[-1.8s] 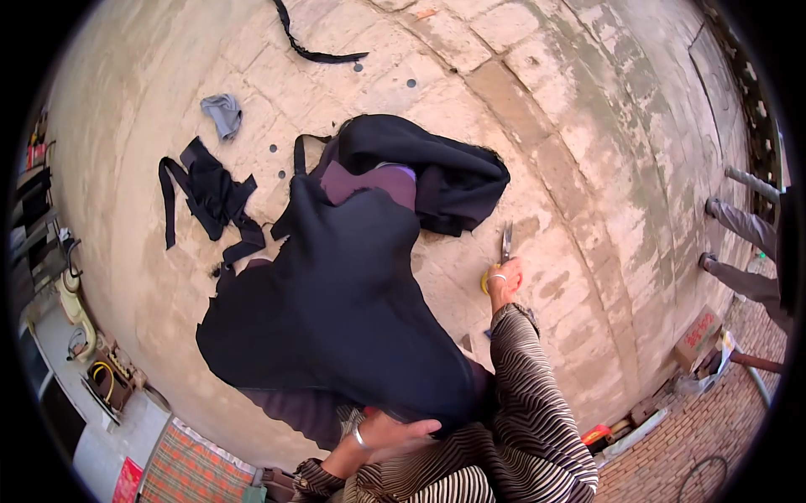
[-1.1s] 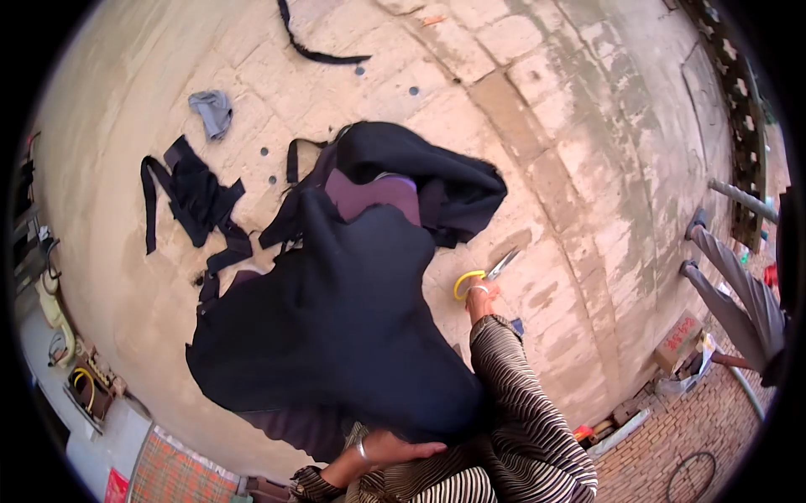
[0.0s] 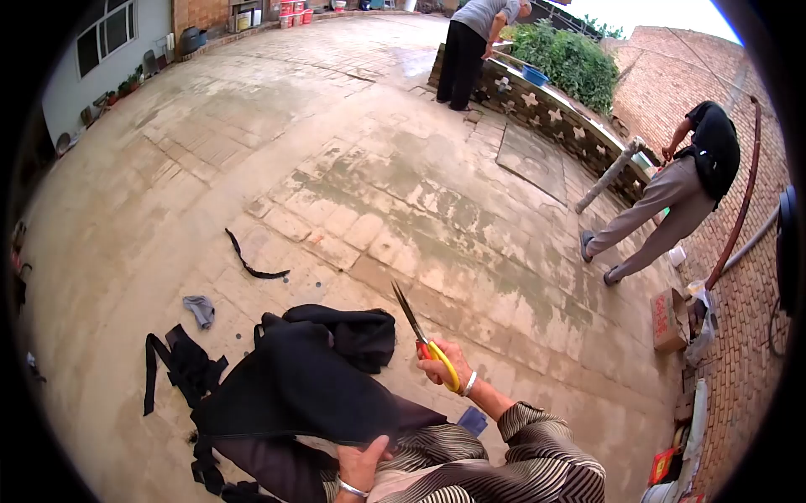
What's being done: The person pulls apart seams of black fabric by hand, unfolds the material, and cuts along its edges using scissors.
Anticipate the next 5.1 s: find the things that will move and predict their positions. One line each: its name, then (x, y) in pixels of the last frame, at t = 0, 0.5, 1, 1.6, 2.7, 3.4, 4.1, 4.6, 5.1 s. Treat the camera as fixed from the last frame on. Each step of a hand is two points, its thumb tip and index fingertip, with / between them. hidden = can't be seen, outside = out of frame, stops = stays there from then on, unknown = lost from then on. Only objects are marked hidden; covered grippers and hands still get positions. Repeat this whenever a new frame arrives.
scissors with yellow and red handles: (426, 343) (434, 372) (449, 383) (463, 423) (445, 442) (441, 444) (430, 445) (424, 446) (418, 446)
large black fabric piece: (302, 384) (307, 393) (334, 396) (302, 398) (308, 399) (301, 401) (295, 402) stops
left hand: (386, 438)/(382, 433) (387, 447)/(388, 448) (380, 439)/(388, 444) (387, 446)/(392, 450) stops
right hand: (418, 363)/(423, 359) (424, 395)/(434, 398) (439, 403)/(444, 405) (466, 447)/(475, 427) (447, 458)/(463, 439) (445, 462)/(461, 441) (438, 469)/(449, 444) (439, 473)/(448, 449) (428, 470)/(441, 448)

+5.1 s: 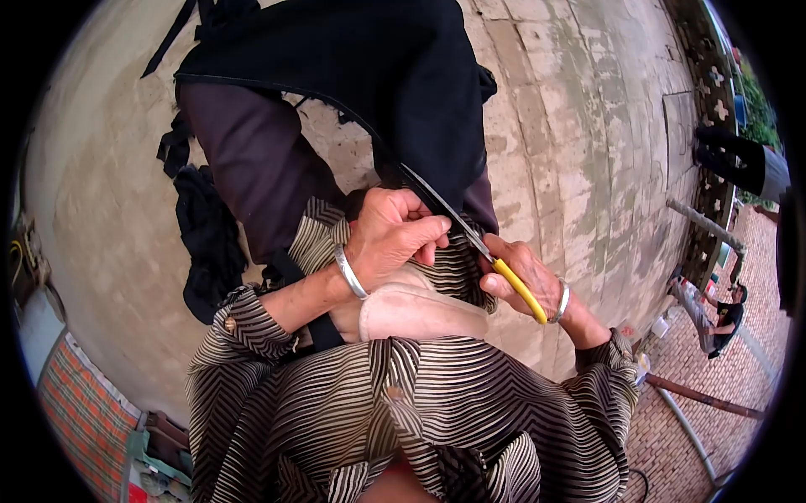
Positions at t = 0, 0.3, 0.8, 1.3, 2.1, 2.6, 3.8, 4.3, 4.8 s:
scissors with yellow and red handles: (477, 243) (481, 241) (478, 244) (473, 241) (472, 238) (469, 237) (471, 230) (465, 221) (468, 223)
large black fabric piece: (368, 63) (366, 59) (370, 55) (373, 57) (373, 55) (371, 57) (373, 51) (370, 46) (376, 44)
left hand: (445, 222)/(443, 228) (434, 216)/(432, 197) (431, 204)/(397, 120) (428, 199)/(386, 118) (437, 207)/(389, 117) (422, 191)/(384, 111) (415, 180)/(385, 102) (426, 182)/(374, 94) (425, 183)/(375, 92)
right hand: (471, 286)/(492, 264) (474, 277)/(497, 266) (472, 281)/(497, 275) (465, 290)/(487, 268) (467, 277)/(481, 263) (457, 286)/(481, 264) (458, 268)/(484, 259) (454, 282)/(469, 247) (455, 258)/(480, 253)

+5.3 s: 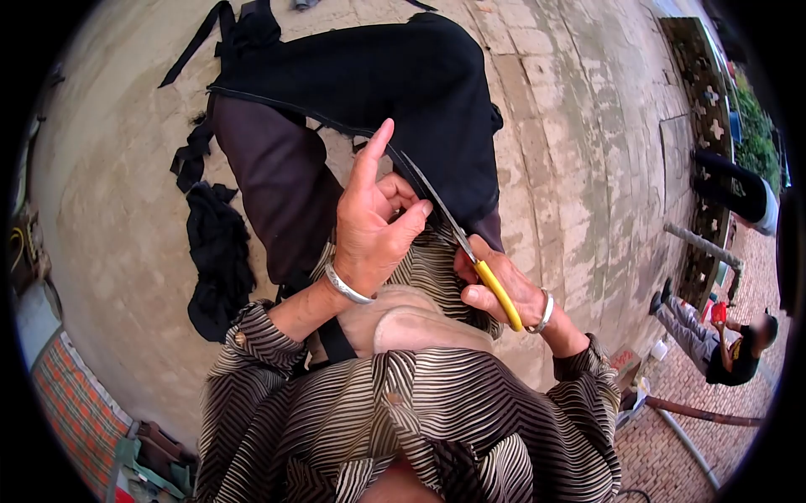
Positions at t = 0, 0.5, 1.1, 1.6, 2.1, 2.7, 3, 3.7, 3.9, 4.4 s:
scissors with yellow and red handles: (463, 241) (463, 240) (460, 242) (455, 235) (457, 237) (453, 229) (453, 228) (448, 223) stops
left hand: (425, 203)/(389, 128) (427, 207)/(383, 125) (416, 193)/(384, 120) (416, 199)/(372, 115) (408, 182)/(381, 115) (412, 187)/(371, 110) (410, 188)/(371, 113) (402, 181)/(368, 107) (402, 182)/(365, 107) (401, 182)/(356, 106)
right hand: (454, 300)/(467, 267) (448, 270)/(469, 266) (446, 294)/(468, 265) (441, 274)/(461, 257) (443, 280)/(466, 260) (439, 269)/(460, 254) (441, 258)/(465, 258) (438, 283)/(458, 250) (437, 270)/(460, 249) (437, 268)/(457, 252)

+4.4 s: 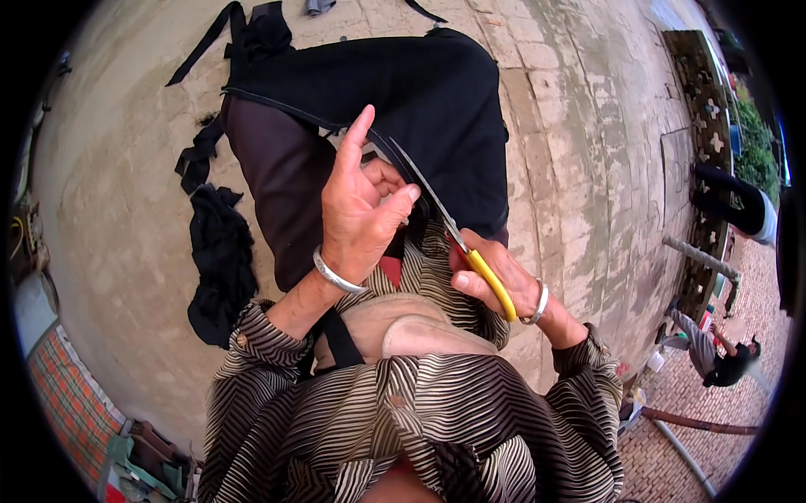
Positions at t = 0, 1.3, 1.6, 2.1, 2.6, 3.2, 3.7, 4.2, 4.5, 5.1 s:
scissors with yellow and red handles: (455, 231) (459, 232) (457, 221) (452, 222) (453, 216) (454, 218) (450, 214) (445, 201) (453, 209) (446, 199)
left hand: (416, 192)/(374, 114) (410, 176)/(379, 106) (412, 177)/(376, 103) (411, 180)/(373, 105) (417, 187)/(366, 104) (400, 167)/(363, 96) (399, 157)/(361, 90) (396, 162)/(351, 88) (403, 169)/(361, 91) (402, 174)/(342, 89)
right hand: (449, 277)/(466, 262) (450, 278)/(469, 262) (453, 272)/(465, 253) (441, 260)/(467, 254) (446, 249)/(460, 251) (442, 250)/(476, 253) (439, 274)/(468, 246) (439, 242)/(463, 234) (440, 241)/(473, 238) (437, 241)/(459, 230)

